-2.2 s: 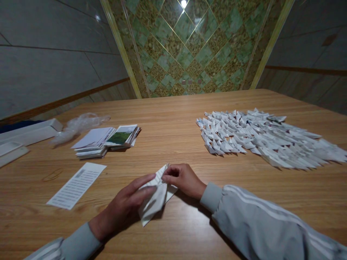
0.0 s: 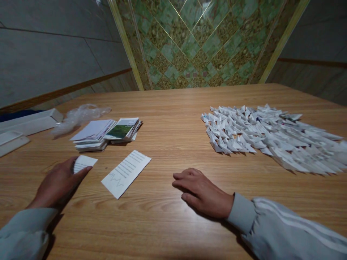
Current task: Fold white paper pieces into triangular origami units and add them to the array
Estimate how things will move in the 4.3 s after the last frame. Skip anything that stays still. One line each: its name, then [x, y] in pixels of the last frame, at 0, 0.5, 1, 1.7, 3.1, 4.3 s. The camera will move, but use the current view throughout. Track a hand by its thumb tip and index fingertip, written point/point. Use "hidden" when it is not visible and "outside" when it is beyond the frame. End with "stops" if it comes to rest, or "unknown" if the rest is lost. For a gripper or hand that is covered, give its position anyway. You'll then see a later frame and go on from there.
white sheet with dense printed text: [79, 167] [69, 171] [69, 171] [69, 171] [69, 171] hidden
paper piece with green landscape photo: [121, 129] [123, 127] [157, 148] [186, 166] [207, 173] [204, 173]
left hand: [90, 164]/[83, 162] [121, 134]/[123, 132] [149, 162]/[153, 156] [181, 188]/[187, 185] [191, 191]/[201, 177] [187, 193]/[201, 184]
right hand: [183, 195]/[171, 189] [185, 195]/[174, 190] [189, 191]/[179, 191] [191, 183]/[184, 173] [211, 175]/[215, 176] [210, 172]/[214, 173]

